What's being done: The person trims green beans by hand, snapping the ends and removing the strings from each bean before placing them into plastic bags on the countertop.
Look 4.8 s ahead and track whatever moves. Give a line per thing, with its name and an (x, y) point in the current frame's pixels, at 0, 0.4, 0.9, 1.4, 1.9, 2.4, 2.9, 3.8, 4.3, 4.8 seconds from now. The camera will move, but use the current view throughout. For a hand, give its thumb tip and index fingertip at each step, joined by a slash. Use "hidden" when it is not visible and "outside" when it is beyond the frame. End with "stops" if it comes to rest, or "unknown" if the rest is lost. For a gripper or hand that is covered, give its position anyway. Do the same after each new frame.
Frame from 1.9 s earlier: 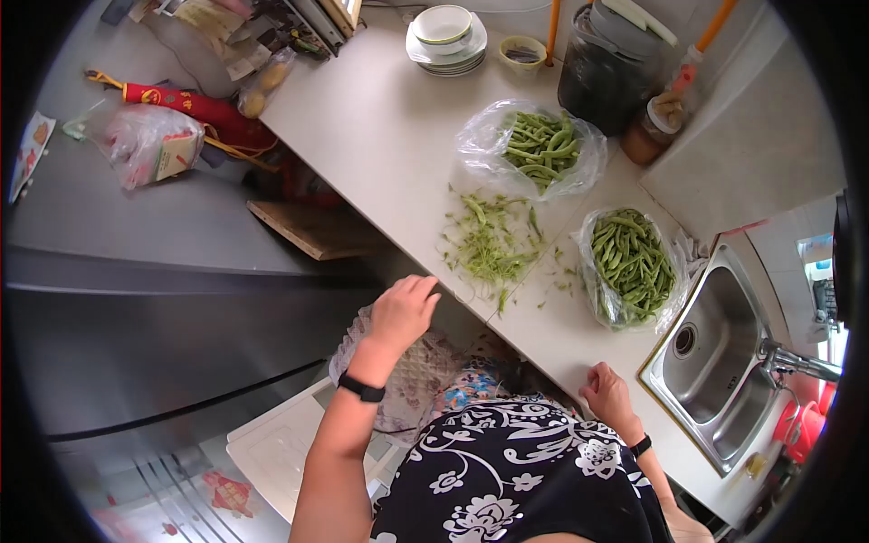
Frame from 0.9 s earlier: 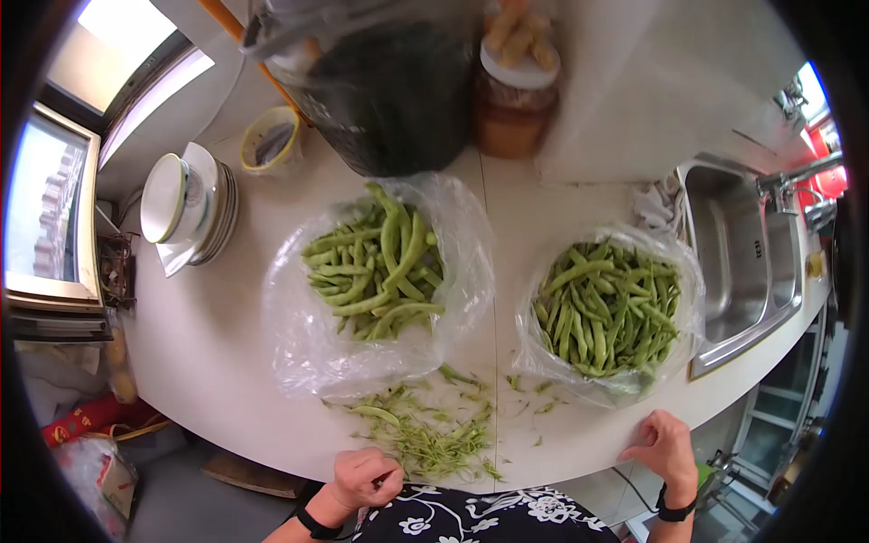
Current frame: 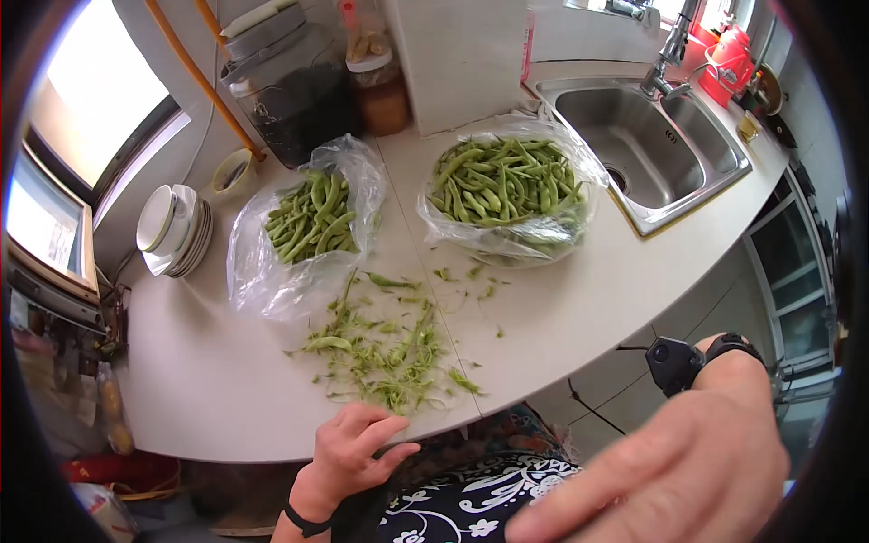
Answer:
left hand: (411, 436)/(400, 420) (394, 411)/(394, 376) (355, 375)/(344, 334) (164, 482)/(131, 446) (106, 460)/(99, 430) (281, 471)/(280, 477) (400, 534)/(395, 527) outside (324, 536)/(335, 540) outside

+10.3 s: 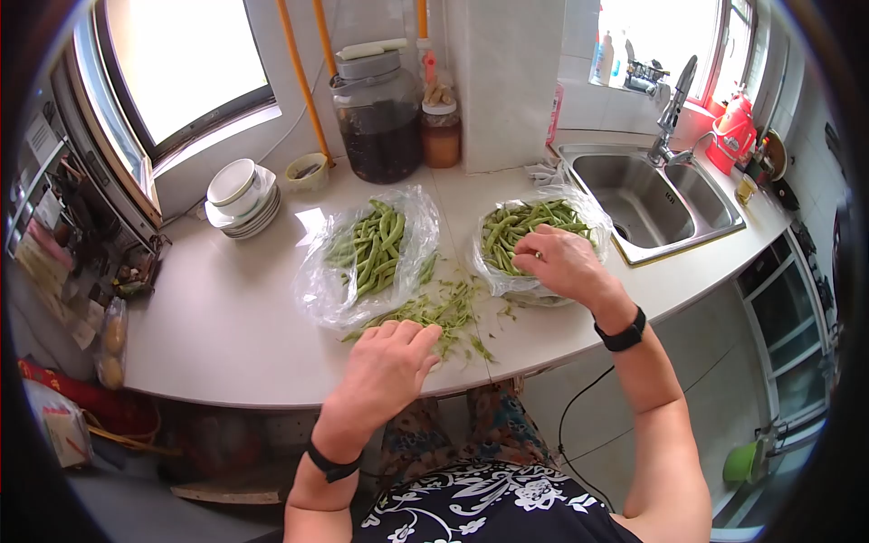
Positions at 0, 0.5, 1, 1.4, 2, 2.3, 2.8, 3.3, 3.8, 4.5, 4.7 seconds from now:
green bean: hidden (524, 223) (432, 185) (422, 241) (454, 318) (445, 316) (437, 239) (433, 225) (501, 244) (484, 309) (484, 307)
left hand: (432, 358)/(435, 329) (416, 362)/(419, 323) (372, 243)/(369, 230) (406, 246)/(408, 241) (437, 324)/(437, 316) (439, 317)/(436, 312) (428, 231)/(430, 241) (395, 229)/(403, 237) (373, 295)/(377, 300) (451, 326)/(446, 305) (454, 324)/(452, 316)
right hand: (519, 256)/(523, 252) (525, 230)/(525, 223) (434, 190)/(426, 193) (436, 242)/(438, 231) (462, 318)/(462, 307) (460, 317)/(458, 308) (451, 234)/(451, 228) (452, 184)/(446, 187) (538, 214)/(530, 217) (505, 297)/(509, 282) (499, 294)/(502, 283)

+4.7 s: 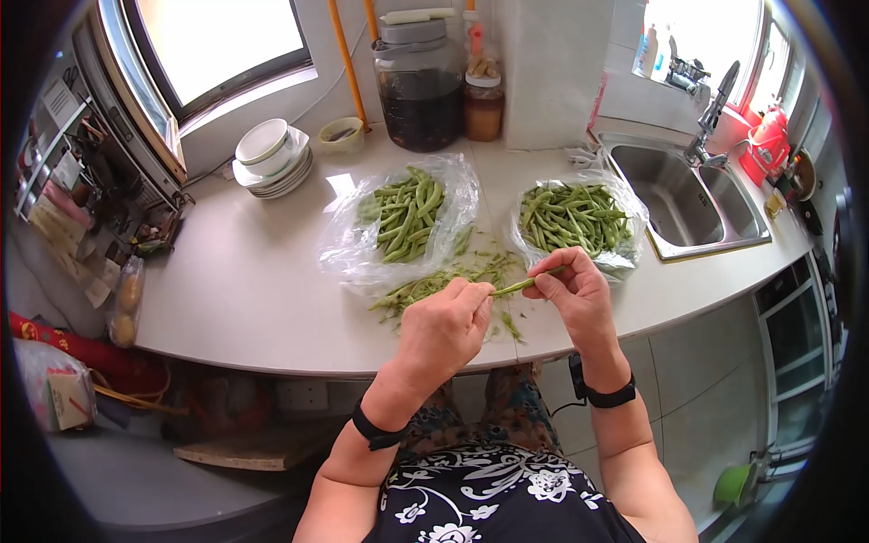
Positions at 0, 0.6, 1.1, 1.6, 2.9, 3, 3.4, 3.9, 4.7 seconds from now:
clear plastic bag of trimmed green beans: (402, 221) (402, 221) (402, 221) (402, 221) (402, 221) (402, 221) (402, 221) (402, 213) (412, 201)
green bean: (523, 284) (498, 289) (495, 275) (491, 260) (478, 209) (423, 183) hidden hidden hidden
left hand: (490, 299)/(489, 290) (489, 296)/(485, 296) (481, 283)/(473, 283) (478, 257)/(485, 260) (445, 220)/(443, 216) (404, 204)/(397, 195) (359, 237)/(348, 221) (423, 196)/(430, 177) (473, 280)/(483, 240)
right hand: (538, 271)/(542, 260) (520, 298)/(508, 281) (500, 285)/(489, 274) (496, 259)/(499, 255) (581, 241)/(577, 226) (585, 248)/(585, 230) (608, 210)/(609, 199) (570, 231)/(567, 213) (602, 225)/(599, 202)

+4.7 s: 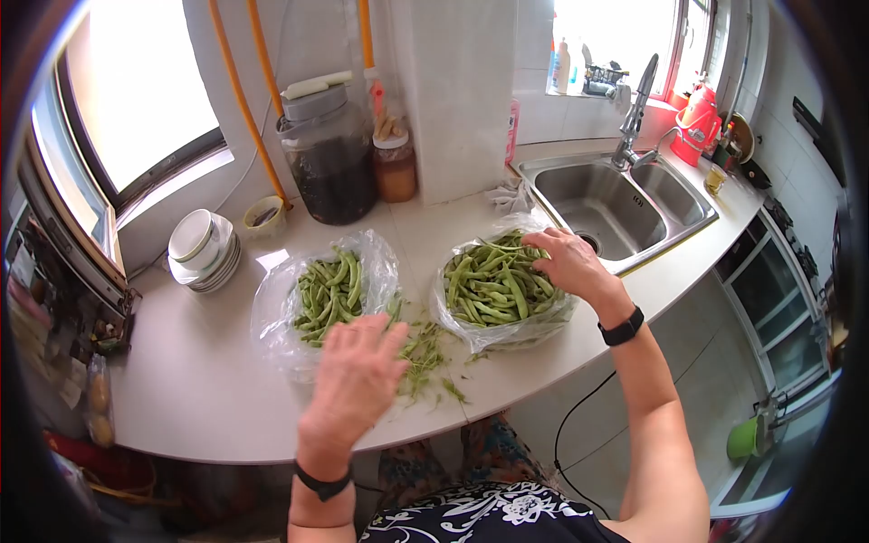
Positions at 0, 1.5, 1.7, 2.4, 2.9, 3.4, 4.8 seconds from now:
clear plastic bag of trimmed green beans: (327, 297) (343, 307) (350, 306) (330, 301) (336, 307) stops
clear plastic bag of untrimmed green beans: (504, 285) (525, 281) stops
green bean: hidden (343, 199) (354, 229) (380, 313) (439, 327) (439, 350) (448, 336)
left hand: (402, 362)/(403, 323) (315, 278)/(313, 268) (307, 273)/(302, 257) (311, 352)/(315, 323) (356, 423)/(338, 395) (398, 383)/(388, 358) (401, 359)/(396, 355)
right hand: (530, 270)/(523, 247) (339, 227)/(361, 215) (353, 248)/(369, 232) (386, 325)/(385, 316) (430, 344)/(431, 308) (444, 357)/(440, 342) (422, 355)/(423, 353)

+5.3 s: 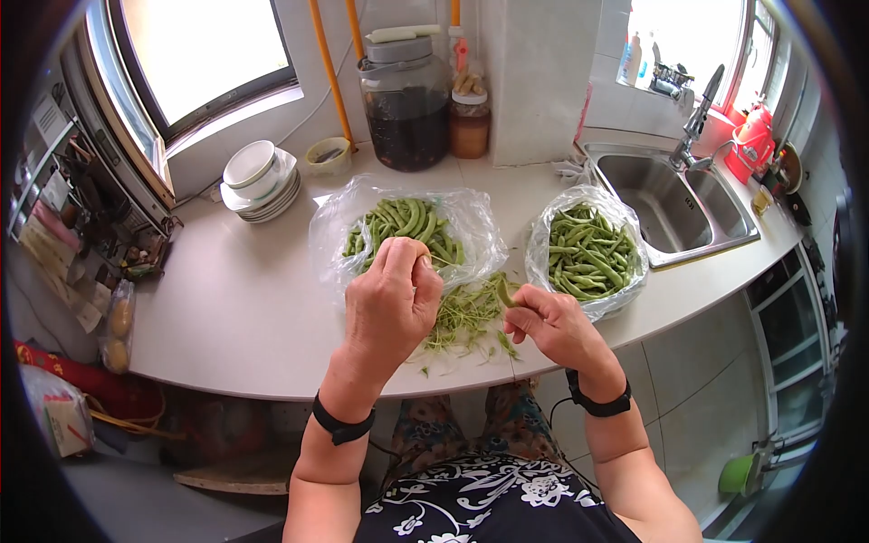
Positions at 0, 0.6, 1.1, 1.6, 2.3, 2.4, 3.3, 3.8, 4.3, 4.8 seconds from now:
green bean: (505, 293) (529, 286) (506, 300) (482, 313) (519, 295) (531, 286) hidden hidden hidden hidden
green bean: hidden hidden hidden hidden hidden hidden hidden hidden (635, 262) (540, 319)
left hand: (422, 260)/(421, 256) (465, 290)/(462, 269) (484, 301)/(485, 301) (470, 318)/(473, 315) (463, 309)/(470, 317) (452, 307)/(459, 316) (407, 265)/(385, 274) (486, 378)/(477, 354) (504, 370)/(491, 350) (520, 353)/(515, 360)
right hand: (507, 309)/(513, 315) (547, 284)/(542, 273) (526, 299)/(523, 285) (505, 316)/(488, 297) (544, 278)/(536, 274) (555, 272)/(545, 268) (583, 292)/(587, 280) (602, 266)/(607, 257) (646, 252)/(638, 244) (550, 313)/(535, 294)

